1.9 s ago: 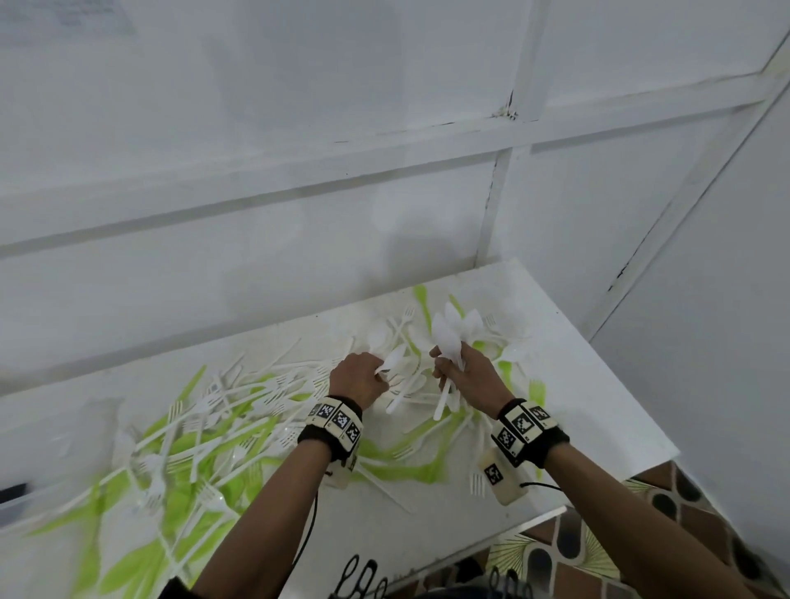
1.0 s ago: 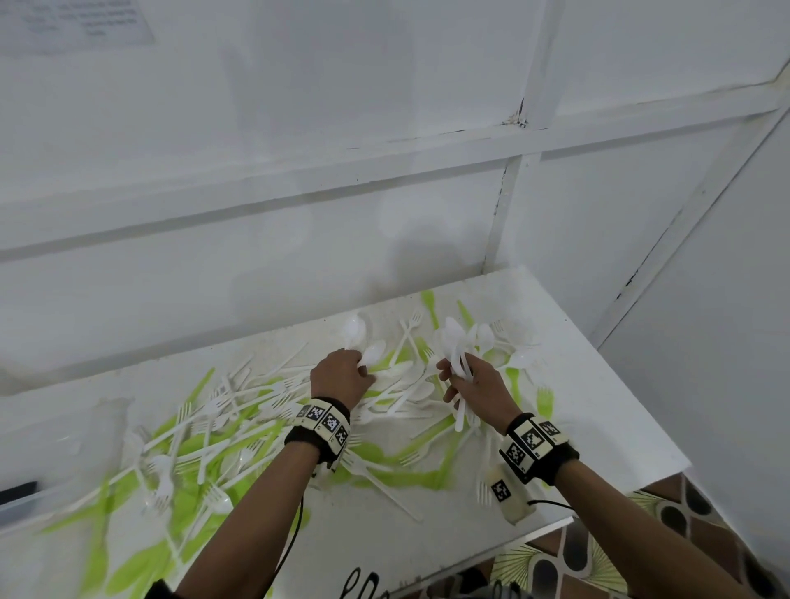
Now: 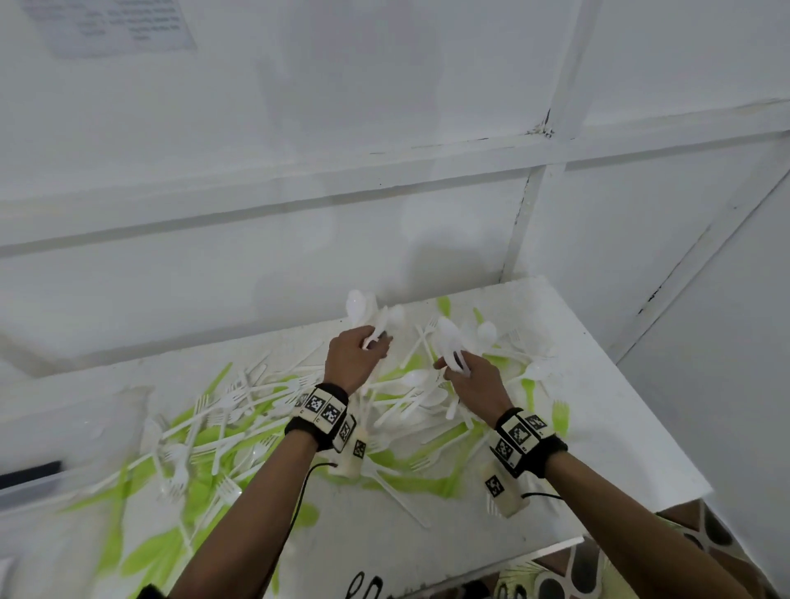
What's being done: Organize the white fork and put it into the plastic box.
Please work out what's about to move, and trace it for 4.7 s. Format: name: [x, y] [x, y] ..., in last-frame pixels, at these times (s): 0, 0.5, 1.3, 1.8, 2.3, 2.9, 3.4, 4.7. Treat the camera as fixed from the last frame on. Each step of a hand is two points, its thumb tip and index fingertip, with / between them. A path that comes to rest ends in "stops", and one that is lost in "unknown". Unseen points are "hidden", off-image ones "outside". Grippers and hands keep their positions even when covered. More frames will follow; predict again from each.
bunch of white plastic spoons: [373, 321] [335, 351] [398, 365] [416, 378] [402, 361] [405, 371] [379, 353] [340, 373]
bunch of white plastic spoons: [452, 347] [384, 370] [433, 363] [446, 380] [454, 364] [475, 372] [467, 357] [392, 370]
left hand: [388, 338]/[376, 355] [341, 370]/[349, 375] [416, 382]/[417, 387] [430, 386]/[431, 409] [407, 363]/[413, 352] [408, 391]/[395, 397] [378, 378]/[376, 384] [350, 394]/[346, 407]
right hand: [449, 372]/[436, 370] [400, 390]/[394, 379] [433, 385]/[440, 392] [434, 397]/[434, 409] [435, 389]/[438, 382] [464, 389]/[469, 407] [451, 373]/[456, 381] [387, 398]/[398, 388]

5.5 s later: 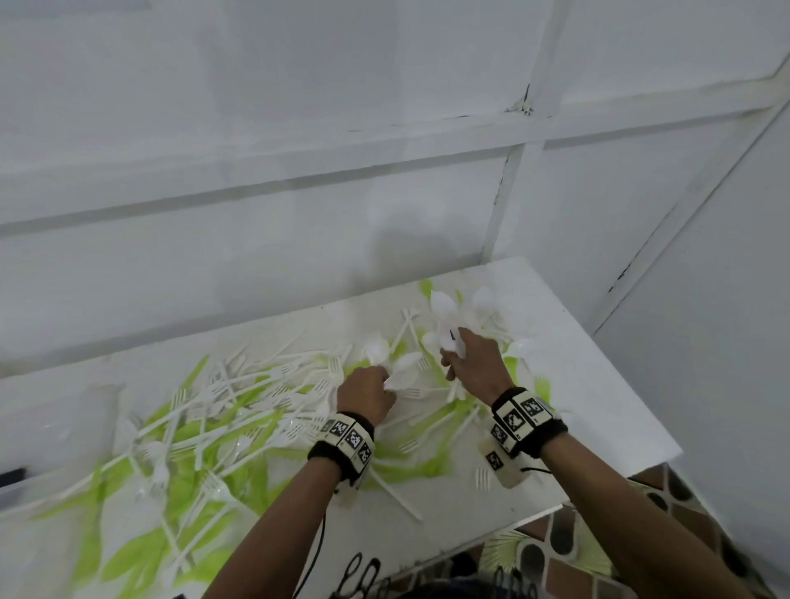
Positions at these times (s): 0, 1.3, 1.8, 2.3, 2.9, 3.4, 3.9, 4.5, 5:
bunch of white plastic spoons: [391, 366] [367, 351] [364, 358] [411, 346] [464, 346] [448, 318] [424, 305] [426, 330] [458, 351]
bunch of white plastic spoons: [451, 329] [445, 344] [438, 338] [502, 287] [564, 327] [539, 340] [502, 336] [483, 333] [511, 331]
left hand: [395, 392]/[387, 383] [383, 367]/[390, 378] [368, 379]/[384, 394] [425, 370]/[425, 385] [468, 363]/[445, 360] [448, 333]/[431, 344] [441, 330]/[428, 348] [462, 335]/[441, 357] [462, 377]/[445, 378]
right hand: [446, 352]/[447, 349] [443, 369]/[458, 361] [444, 363]/[450, 359] [488, 296]/[488, 311] [537, 340]/[547, 360] [517, 359]/[545, 371] [482, 353]/[494, 367] [460, 344]/[466, 362] [485, 334]/[489, 349]

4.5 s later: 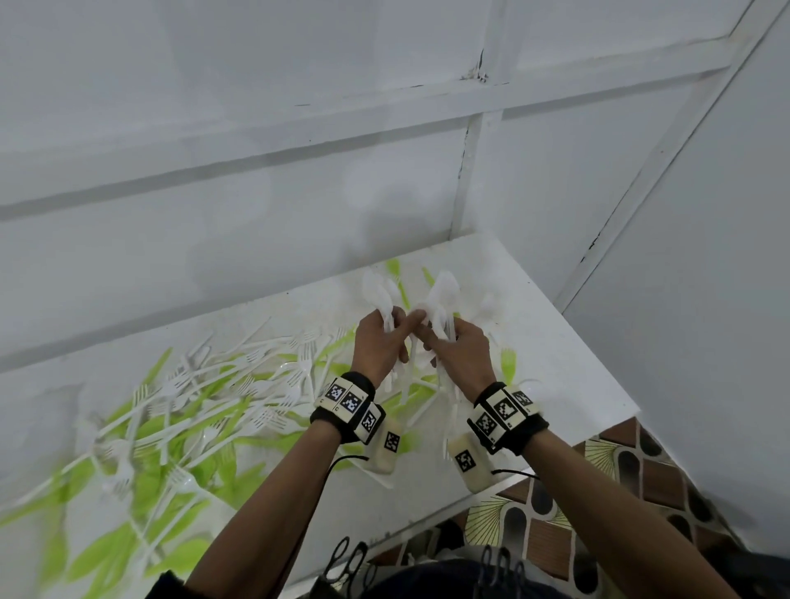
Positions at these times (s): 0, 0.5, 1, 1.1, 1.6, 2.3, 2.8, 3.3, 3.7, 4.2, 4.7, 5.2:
bunch of white plastic spoons: [385, 309] [422, 329] [450, 332] [461, 333] [522, 367] [445, 317] [375, 320] [392, 319] [397, 318] [410, 322] [452, 356] [427, 338]
bunch of white plastic spoons: [442, 309] [470, 305] [546, 329] [562, 335] [614, 368] [515, 308] [442, 308] [446, 306] [454, 309] [464, 300] [516, 317] [523, 321]
left hand: [420, 312]/[402, 335] [426, 353]/[411, 356] [451, 356]/[441, 368] [470, 356]/[445, 367] [509, 395]/[494, 386] [456, 332]/[443, 342] [392, 337]/[369, 359] [418, 343]/[401, 354] [410, 346]/[399, 359] [435, 344]/[414, 359] [449, 382]/[433, 376] [437, 368]/[414, 373]
right hand: [418, 321]/[428, 339] [444, 309]/[449, 324] [511, 333]/[519, 350] [526, 337]/[536, 352] [578, 365]/[581, 381] [490, 320]/[516, 339] [446, 334]/[455, 328] [436, 320]/[464, 330] [443, 332]/[460, 339] [441, 318]/[450, 312] [498, 331]/[500, 324] [503, 334]/[511, 342]

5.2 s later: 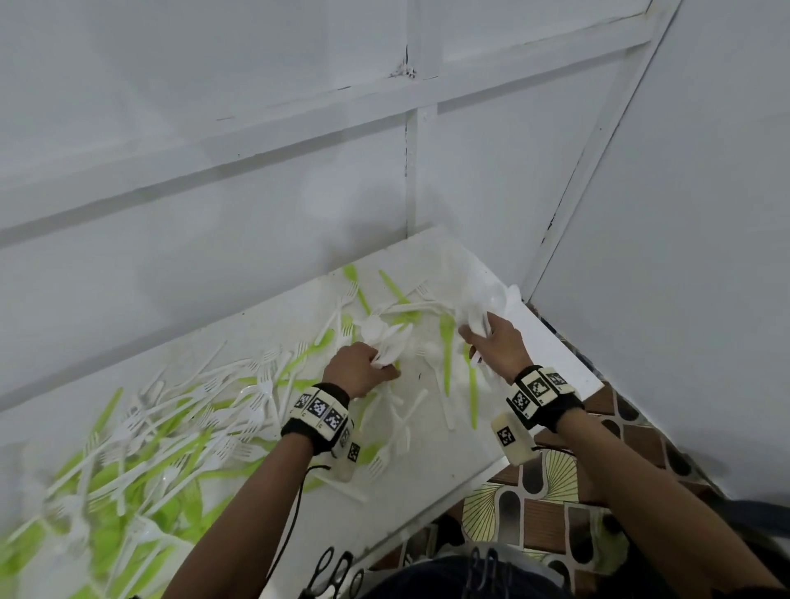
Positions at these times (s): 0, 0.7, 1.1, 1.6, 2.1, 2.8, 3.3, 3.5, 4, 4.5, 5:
bunch of white plastic spoons: [386, 342] [357, 334] [330, 335] [330, 338] [329, 342] [305, 338] [272, 349] [253, 360] [201, 389] [158, 395] [142, 394]
bunch of white plastic spoons: [479, 312] [421, 345] [419, 344] [418, 340] [420, 329] [428, 319] [348, 321] [310, 334] [258, 358] [203, 369] [176, 376]
left hand: [399, 371]/[378, 379] [383, 353]/[371, 366] [361, 353]/[343, 368] [359, 355]/[351, 335] [354, 360]/[347, 349] [335, 346]/[316, 362] [294, 350]/[285, 370] [274, 354]/[282, 376] [228, 384]/[234, 413] [172, 389]/[195, 407] [178, 394]/[166, 410]
right hand: [461, 328]/[470, 335] [429, 375]/[434, 348] [421, 372]/[434, 348] [409, 362]/[434, 342] [410, 351]/[436, 335] [418, 338]/[428, 344] [332, 342]/[335, 344] [291, 353]/[295, 355] [238, 383]/[245, 388] [194, 393]/[192, 394] [180, 411]/[170, 405]

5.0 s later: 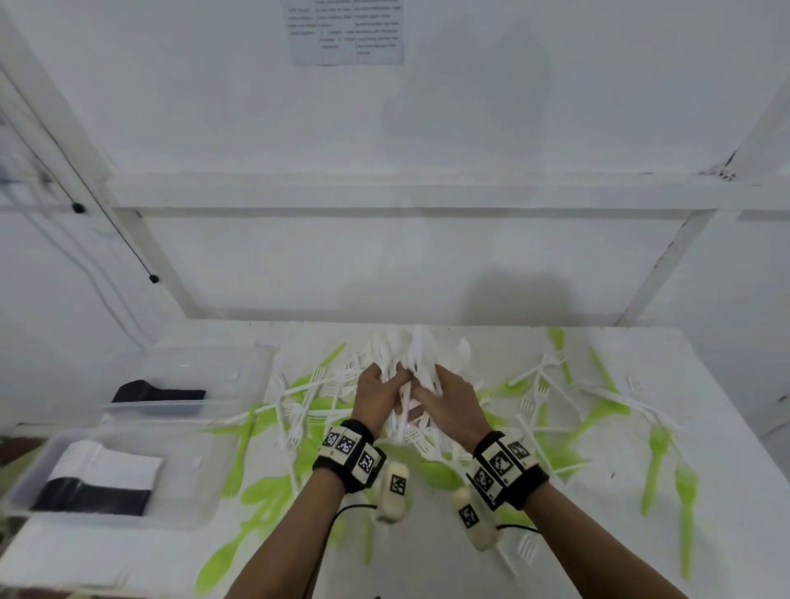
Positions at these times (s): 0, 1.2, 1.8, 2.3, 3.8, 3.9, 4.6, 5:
bunch of white plastic spoons: [388, 359] [353, 369] [339, 361] [329, 364] [329, 363] [341, 363] [342, 371] [355, 376]
bunch of white plastic spoons: [422, 359] [389, 373] [379, 374] [384, 369] [379, 358] [378, 356] [388, 357] [401, 358]
left hand: [410, 373]/[397, 381] [371, 389]/[370, 398] [354, 371]/[355, 382] [353, 371]/[350, 383] [345, 365]/[339, 387] [358, 370]/[348, 397] [360, 383]/[354, 405] [370, 392]/[371, 413]
right hand: [415, 388]/[408, 379] [386, 399]/[400, 412] [362, 386]/[369, 402] [364, 382]/[366, 385] [364, 368]/[367, 380] [362, 367]/[365, 379] [380, 368]/[372, 374] [386, 360]/[382, 383]

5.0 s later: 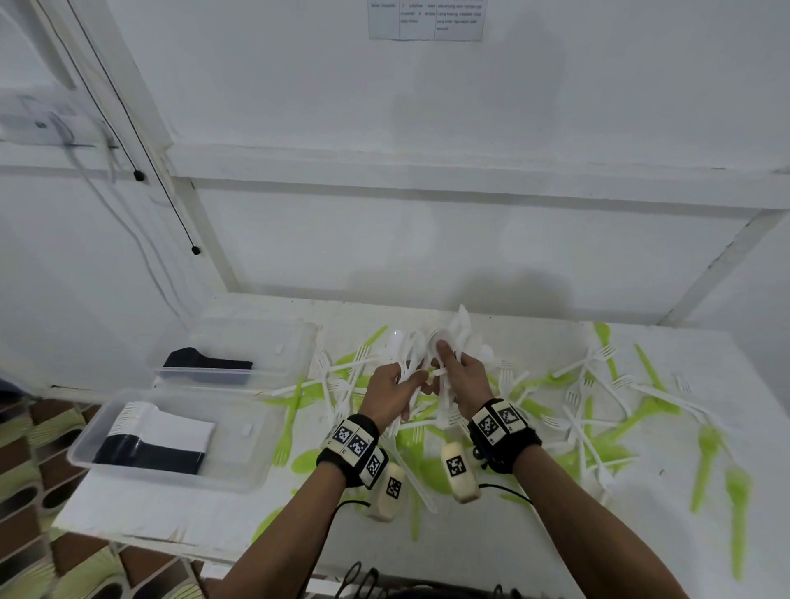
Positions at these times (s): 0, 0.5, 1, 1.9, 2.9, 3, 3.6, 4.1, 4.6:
bunch of white plastic spoons: [409, 356] [413, 355] [415, 362] [392, 359] [403, 365] [406, 366] [393, 366] stops
bunch of white plastic spoons: [453, 341] [459, 349] [458, 356] [443, 340] [441, 347] [440, 348] [439, 349] [449, 347] [436, 354]
left hand: [424, 372]/[423, 393] [423, 375]/[420, 395] [428, 384]/[403, 397] [409, 375]/[410, 384] [425, 380]/[420, 402] [429, 388]/[423, 406] [418, 382]/[409, 399] [416, 373]/[412, 384] [420, 377]/[400, 400]
right hand: [439, 342]/[431, 365] [438, 347]/[427, 381] [437, 360]/[424, 371] [424, 360]/[416, 341] [433, 364]/[425, 370] [434, 365]/[426, 371] [429, 365]/[427, 375] [437, 361]/[439, 371] [420, 360]/[421, 381]

